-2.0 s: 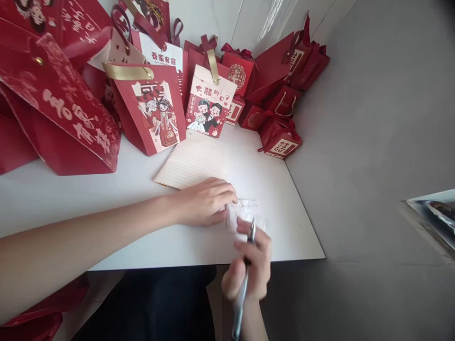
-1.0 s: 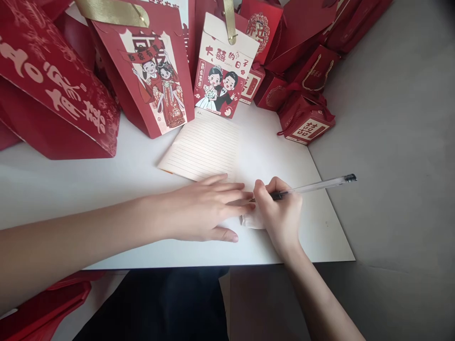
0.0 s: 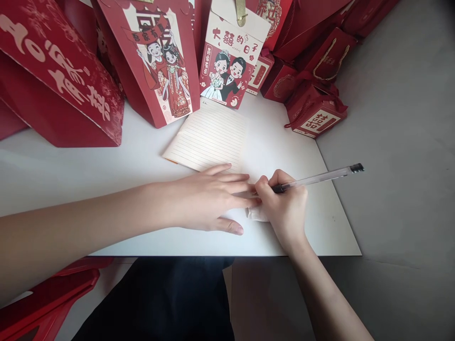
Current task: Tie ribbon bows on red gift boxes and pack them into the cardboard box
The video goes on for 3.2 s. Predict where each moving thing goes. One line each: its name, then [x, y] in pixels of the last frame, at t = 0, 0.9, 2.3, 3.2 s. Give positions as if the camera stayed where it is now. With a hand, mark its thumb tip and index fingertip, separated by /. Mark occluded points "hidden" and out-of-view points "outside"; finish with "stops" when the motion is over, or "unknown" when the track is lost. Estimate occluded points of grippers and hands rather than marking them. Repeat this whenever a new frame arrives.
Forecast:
clear pen with black grip: [309, 180] [330, 202] [303, 196] [303, 196]
small red gift box with ribbon bow: [316, 110] [316, 110] [305, 102] [203, 105]
small white paper slip: [257, 210] [269, 198] [311, 188] [311, 188]
left hand: [241, 232]/[259, 210] [242, 208]/[246, 202] [232, 161]/[230, 164] [193, 107]/[180, 75]
right hand: [263, 180]/[272, 197] [278, 171]/[271, 177] [316, 87]/[342, 96] [190, 147]/[239, 85]

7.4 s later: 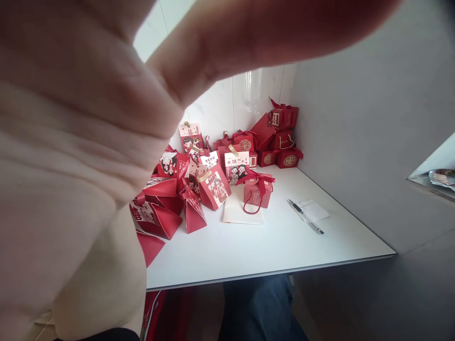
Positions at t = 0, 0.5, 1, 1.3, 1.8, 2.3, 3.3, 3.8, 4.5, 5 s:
small red gift box with ribbon bow: [258, 191] [258, 191] [258, 191] [258, 195] [243, 195] [245, 195] [246, 197] [246, 194] [247, 197] [247, 197]

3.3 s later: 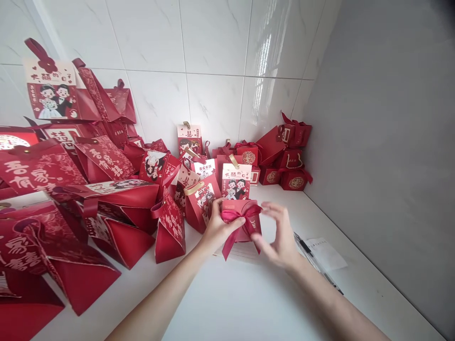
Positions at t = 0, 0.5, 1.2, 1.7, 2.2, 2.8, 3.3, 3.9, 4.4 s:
right hand: [251, 234]/[255, 218] [241, 245]/[230, 244] [231, 265]/[228, 258] [254, 233]/[270, 242] [257, 245]/[274, 246] [258, 247]/[275, 246] [263, 248]/[276, 248] [263, 253]/[276, 253] [258, 210]/[262, 237]

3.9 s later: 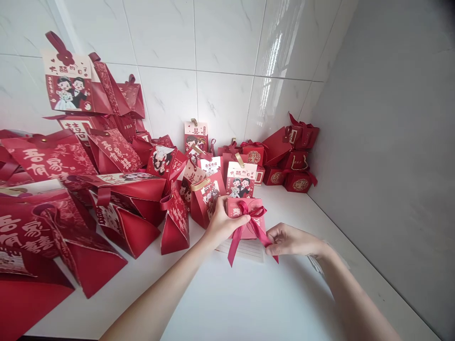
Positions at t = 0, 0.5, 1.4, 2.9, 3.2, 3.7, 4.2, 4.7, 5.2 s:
left hand: [247, 215]/[233, 201] [252, 221]/[235, 200] [237, 208]/[238, 208] [230, 204]/[231, 212] [229, 205]/[231, 212] stops
right hand: [266, 249]/[279, 251] [263, 207]/[265, 235] [256, 218]/[262, 231] [260, 214]/[270, 221] [260, 213]/[271, 221] [261, 213]/[271, 221] [264, 211]/[272, 222] [265, 213]/[266, 216] [265, 211]/[267, 218]

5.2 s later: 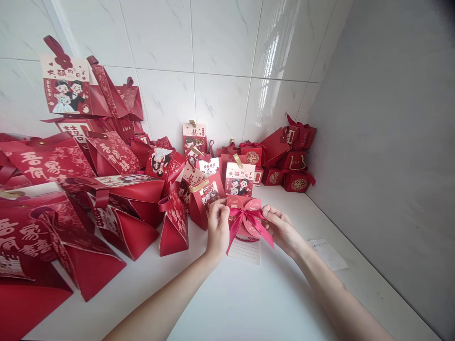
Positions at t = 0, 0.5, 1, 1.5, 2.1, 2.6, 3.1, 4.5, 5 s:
left hand: [226, 207]/[228, 214] [226, 207]/[228, 213] [229, 206]/[223, 204] [248, 216]/[230, 195] [249, 219]/[231, 198] stops
right hand: [263, 211]/[266, 218] [263, 211]/[268, 224] [262, 210]/[267, 221] [264, 208]/[263, 216] [265, 207]/[267, 220] [271, 220]/[273, 231] [236, 248]/[246, 264] [260, 226]/[272, 237] [262, 248]/[270, 261]

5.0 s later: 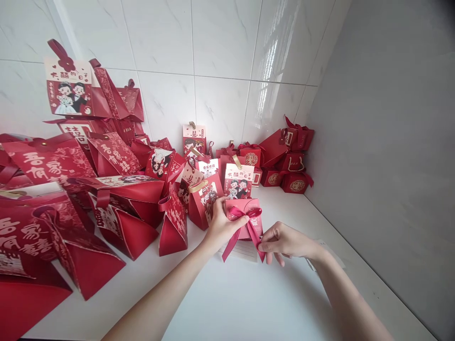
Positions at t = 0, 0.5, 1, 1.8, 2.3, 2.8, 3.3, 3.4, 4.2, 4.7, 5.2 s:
left hand: [246, 216]/[230, 200] [245, 216]/[230, 201] [246, 217]/[229, 201] [246, 220]/[231, 201] [247, 217]/[232, 192] [236, 207]/[235, 213] [239, 207]/[239, 206] [238, 208]/[239, 208] [228, 207]/[228, 213] stops
right hand: [260, 248]/[268, 260] [261, 251]/[268, 262] [264, 252]/[272, 262] [262, 210]/[264, 234] [257, 214]/[259, 232] [255, 216]/[263, 233] [254, 217]/[264, 230] [254, 217]/[263, 229] [259, 211]/[262, 225] [261, 214]/[267, 227] [246, 236]/[258, 197]

